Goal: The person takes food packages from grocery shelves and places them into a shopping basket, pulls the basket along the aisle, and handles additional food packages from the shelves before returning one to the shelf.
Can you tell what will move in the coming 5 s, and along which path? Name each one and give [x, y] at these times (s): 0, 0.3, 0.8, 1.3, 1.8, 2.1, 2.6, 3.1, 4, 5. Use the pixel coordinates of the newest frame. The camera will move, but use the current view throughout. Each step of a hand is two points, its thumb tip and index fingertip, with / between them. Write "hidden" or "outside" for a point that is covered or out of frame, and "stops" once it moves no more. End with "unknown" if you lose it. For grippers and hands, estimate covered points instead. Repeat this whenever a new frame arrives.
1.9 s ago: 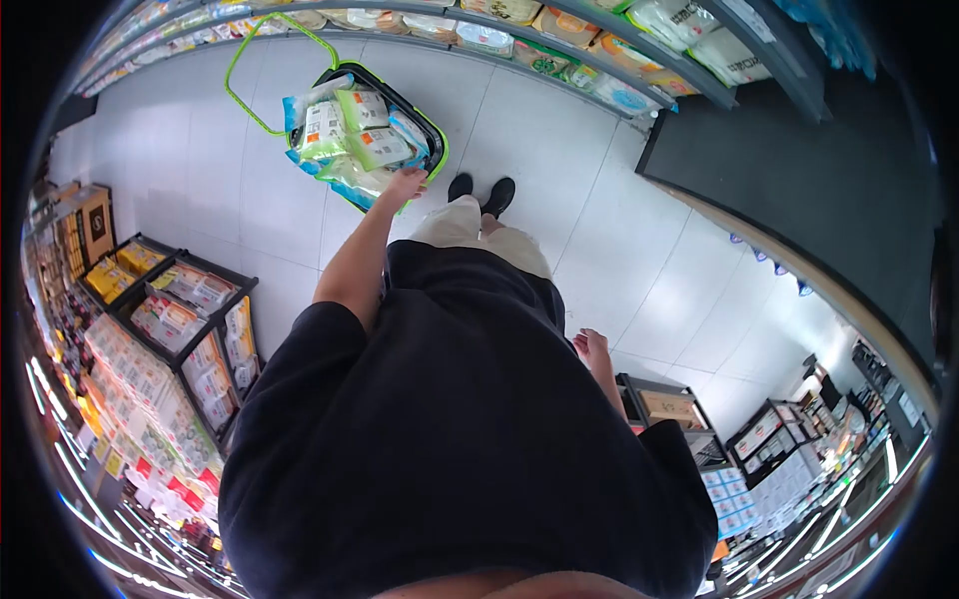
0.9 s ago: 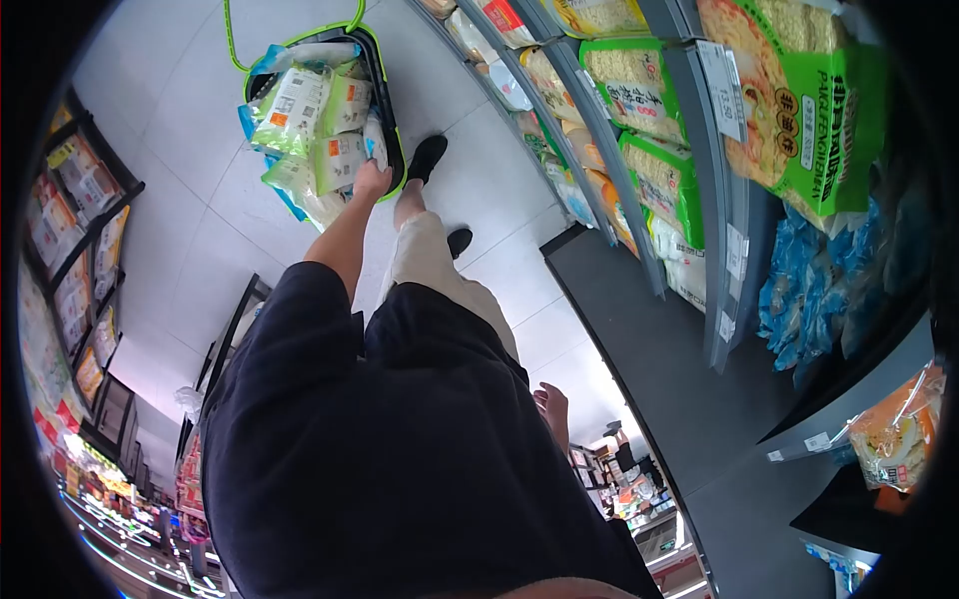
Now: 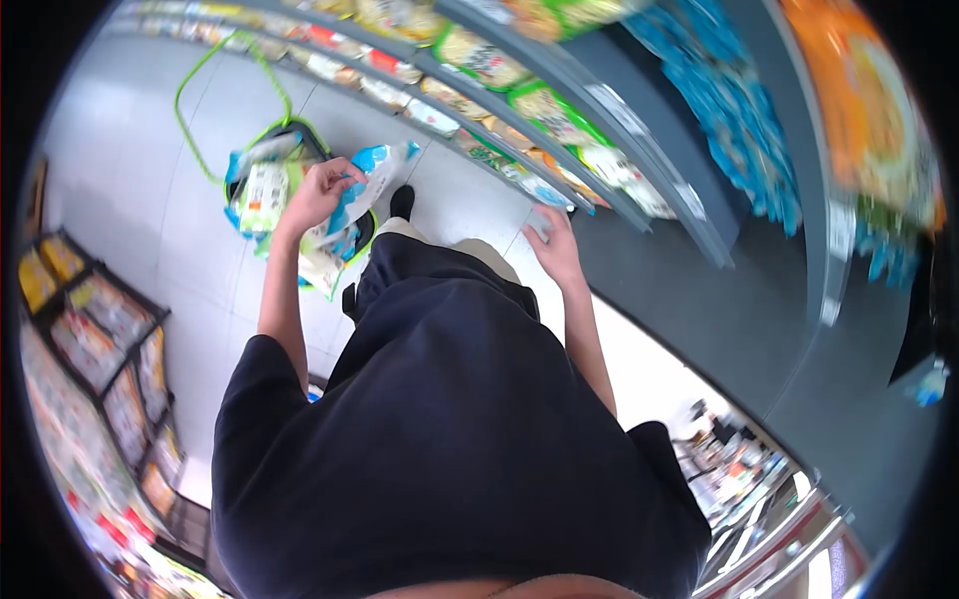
blue and white vermicelli packet: [364, 183] [593, 239] [714, 365] [752, 388] [791, 345] [844, 360] [883, 333] [880, 295] [874, 265] [877, 268]
left hand: [347, 183]/[362, 177] [589, 215]/[601, 228] [734, 345]/[745, 342] [712, 401]/[754, 371] [763, 346]/[770, 319] [822, 357]/[839, 323] [869, 344]/[893, 334] [864, 314]/[882, 302] [839, 363]/[854, 366] [442, 402]/[441, 397]
right hand: [528, 232]/[538, 213] [579, 255]/[613, 215] [672, 369]/[685, 341] [727, 411]/[738, 386] [761, 357]/[779, 348] [804, 376]/[817, 355] [879, 339]/[880, 320] [874, 298]/[879, 287] [851, 290]/[857, 281] [677, 292]/[673, 285]

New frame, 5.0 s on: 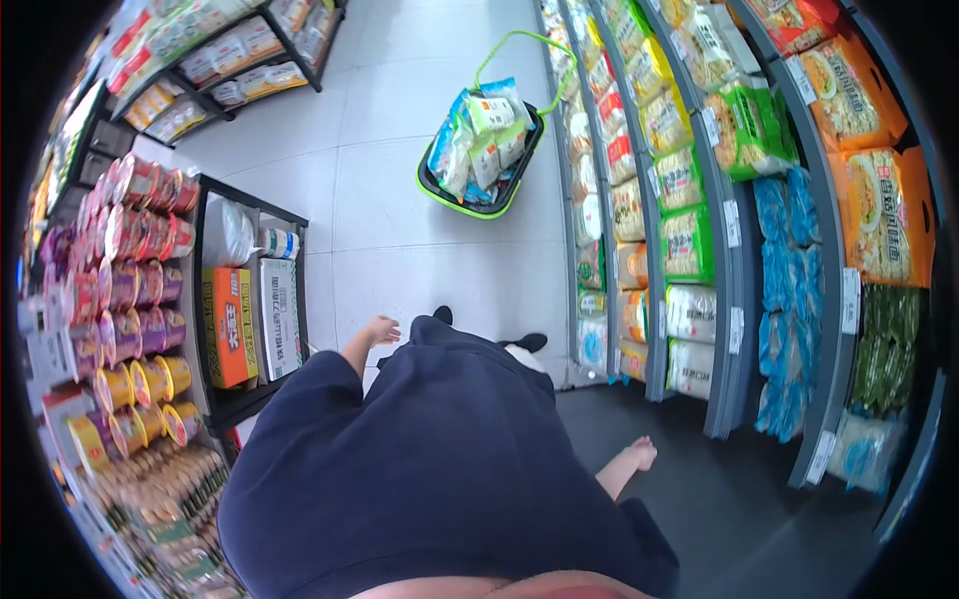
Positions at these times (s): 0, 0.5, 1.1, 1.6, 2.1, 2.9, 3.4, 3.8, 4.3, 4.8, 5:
green and white vermicelli packet: [490, 115] [490, 115] [490, 115] [490, 115] [490, 115] [505, 108] [562, 139] [565, 284] [616, 405] [760, 396] [835, 395]
left hand: [397, 323]/[398, 325] [380, 307]/[384, 309] [405, 200]/[408, 205] [447, 105]/[444, 111] [466, 94]/[463, 102] [499, 84]/[498, 88] [546, 94]/[550, 99] [600, 220]/[595, 228] [576, 406]/[630, 391] [735, 398]/[774, 373] [802, 324]/[817, 317]
right hand: [654, 449]/[653, 443] [605, 382]/[599, 381] [581, 257]/[575, 261] [536, 303]/[533, 307] [422, 335]/[417, 341] [409, 319]/[404, 323] [513, 203]/[563, 225] [548, 279]/[588, 289] [621, 453]/[636, 443] [736, 440]/[760, 441] [835, 436]/[841, 431]

